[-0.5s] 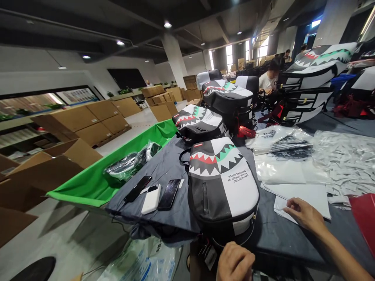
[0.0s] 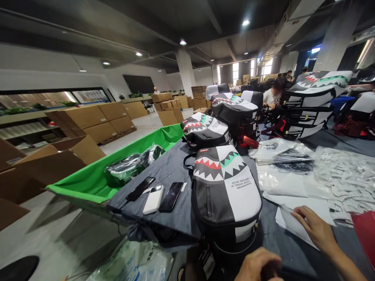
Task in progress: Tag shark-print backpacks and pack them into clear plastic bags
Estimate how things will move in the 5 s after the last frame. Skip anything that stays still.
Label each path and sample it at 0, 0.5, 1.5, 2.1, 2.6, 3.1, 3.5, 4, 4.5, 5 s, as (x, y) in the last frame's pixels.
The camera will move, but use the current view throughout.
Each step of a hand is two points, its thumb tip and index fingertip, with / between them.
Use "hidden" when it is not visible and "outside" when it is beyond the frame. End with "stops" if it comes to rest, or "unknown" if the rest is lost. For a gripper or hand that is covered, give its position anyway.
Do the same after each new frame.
black and white shark-print backpack: (226, 194) (226, 194) (226, 194) (226, 194) (226, 194) (228, 194) (229, 193) (228, 194) (236, 200) (230, 197)
translucent white wrapping sheet: (296, 222) (291, 250) (215, 245) (250, 265) (248, 249) (240, 250) (240, 253) (238, 251) (240, 204) (233, 222)
left hand: outside/(283, 254) (269, 280)/(273, 280) (226, 252)/(227, 247) (234, 256)/(234, 256) (235, 252)/(234, 251) (228, 255)/(230, 254) (231, 259)/(226, 256) (218, 246)/(219, 246) (214, 191)/(220, 194) (211, 209)/(215, 210)
right hand: (290, 214)/(294, 219) outside/(263, 263) (247, 252)/(234, 248) (270, 251)/(273, 249) (261, 230)/(266, 231) (257, 243)/(251, 241) (257, 245)/(253, 250) (256, 230)/(254, 233) (252, 204)/(256, 196) (249, 223)/(249, 222)

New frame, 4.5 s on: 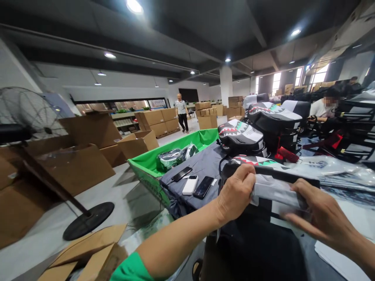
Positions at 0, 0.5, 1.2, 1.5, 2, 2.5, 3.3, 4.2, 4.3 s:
black and white shark-print backpack: (270, 199) (262, 196) (259, 191) (260, 195) (260, 196) (259, 194) (259, 200) stops
translucent white wrapping sheet: (277, 195) (266, 213) (267, 240) (269, 249) (271, 250) (271, 251) (264, 258) (282, 260) (283, 262)
left hand: (250, 182)/(256, 186) (244, 198)/(247, 202) (250, 236)/(251, 239) (257, 254)/(247, 250) (260, 254)/(253, 250) (255, 264)/(248, 258) (246, 268)/(250, 265) (274, 272)/(266, 273) (277, 274)/(268, 269)
right hand: (288, 205)/(293, 198) (281, 226)/(281, 225) (289, 243)/(282, 241) (285, 244)/(276, 240) (281, 240)/(288, 254) (273, 237)/(282, 246) (306, 272)/(291, 268) (296, 243)/(292, 245) (291, 255)/(288, 244)

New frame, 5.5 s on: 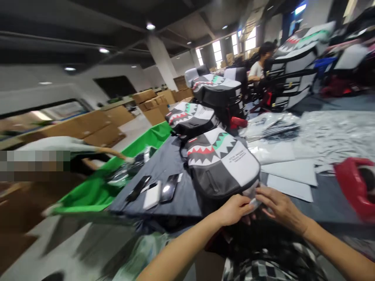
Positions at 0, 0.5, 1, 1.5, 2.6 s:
translucent white wrapping sheet: (253, 199) (262, 196) stops
piece of clear tape: hidden hidden outside (261, 215) (255, 207)
left hand: (263, 206)/(255, 216) (253, 208)/(259, 207) (253, 204)/(255, 213) (268, 221)/(255, 213) (257, 210)/(258, 205)
right hand: (266, 204)/(258, 199) outside outside (261, 208)/(262, 214) (261, 210)/(268, 220)

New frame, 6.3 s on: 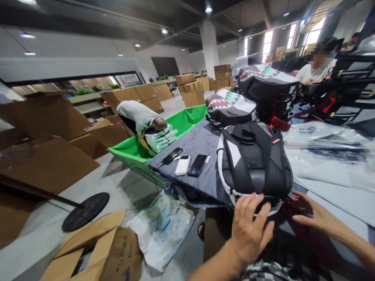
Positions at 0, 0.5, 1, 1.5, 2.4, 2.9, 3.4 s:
black and white shark-print backpack: (255, 164) (244, 163) stops
translucent white wrapping sheet: (346, 219) (346, 219) (327, 212) (340, 214) (298, 242) (295, 236) (292, 231)
red hang tag: (291, 209) (291, 209) (291, 209) (291, 209) (291, 209) (255, 212) (262, 231)
left hand: (269, 223)/(267, 207) (227, 184)/(231, 183) (227, 190)/(231, 183) (292, 232)/(297, 222) (280, 256)/(285, 249) (262, 216)/(251, 203) (262, 224)/(258, 227)
right hand: (293, 213)/(290, 194) (297, 221)/(289, 211) (316, 203)/(320, 210) (333, 198)/(337, 203) unknown

